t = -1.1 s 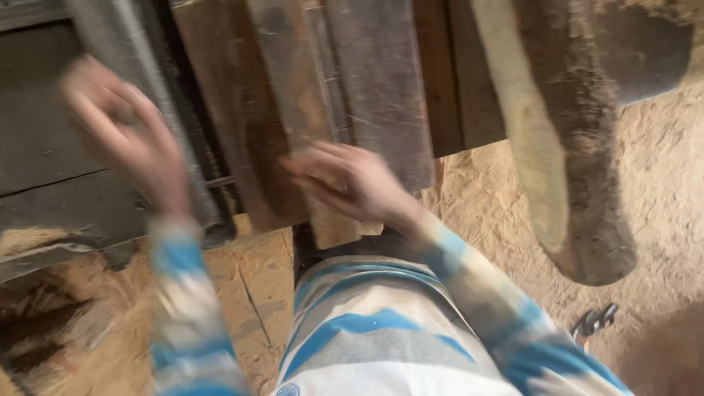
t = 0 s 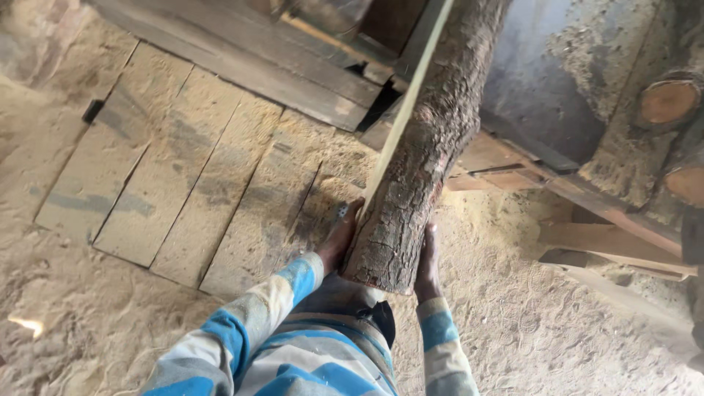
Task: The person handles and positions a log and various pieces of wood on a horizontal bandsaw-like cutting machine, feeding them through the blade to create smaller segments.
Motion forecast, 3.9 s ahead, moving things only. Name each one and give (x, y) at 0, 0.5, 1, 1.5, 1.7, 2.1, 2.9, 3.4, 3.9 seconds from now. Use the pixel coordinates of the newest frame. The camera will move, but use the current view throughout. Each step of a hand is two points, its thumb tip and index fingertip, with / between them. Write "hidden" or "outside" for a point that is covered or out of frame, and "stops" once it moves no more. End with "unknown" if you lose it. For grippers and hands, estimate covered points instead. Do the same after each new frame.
bark-covered log with one sawn face: (427, 148) (393, 195) (398, 210) (408, 234) (395, 224) (354, 208) (364, 185) (364, 179) (363, 175)
left hand: (358, 201)/(365, 208) (315, 251)/(335, 267) (338, 290)/(343, 281) (326, 312)/(335, 324) (319, 293)/(335, 297) (282, 264)/(306, 277) (294, 279)/(295, 247) (292, 272)/(291, 236) (290, 270)/(288, 235)
right hand: (435, 229)/(423, 221) (394, 274)/(367, 262) (421, 296)/(395, 289) (407, 336)/(398, 318) (394, 306)/(375, 294) (358, 271)/(349, 262) (355, 262)/(361, 253) (353, 257)/(369, 254) (353, 257)/(371, 252)

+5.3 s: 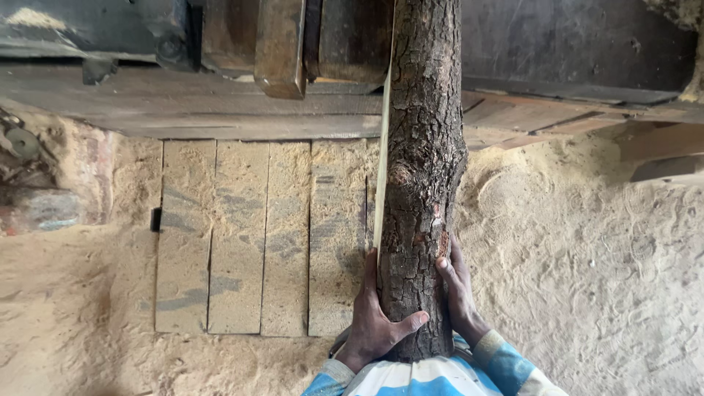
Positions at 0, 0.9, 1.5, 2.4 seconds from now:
bark-covered log with one sawn face: (421, 179) (422, 134) (430, 88) outside
left hand: (425, 315)/(371, 250) (422, 259)/(368, 197) (431, 211)/(378, 150) (440, 97)/(425, 42)
right hand: (441, 261)/(449, 233) (439, 205)/(445, 181) (448, 154)/(449, 136) (483, 51)/(487, 26)

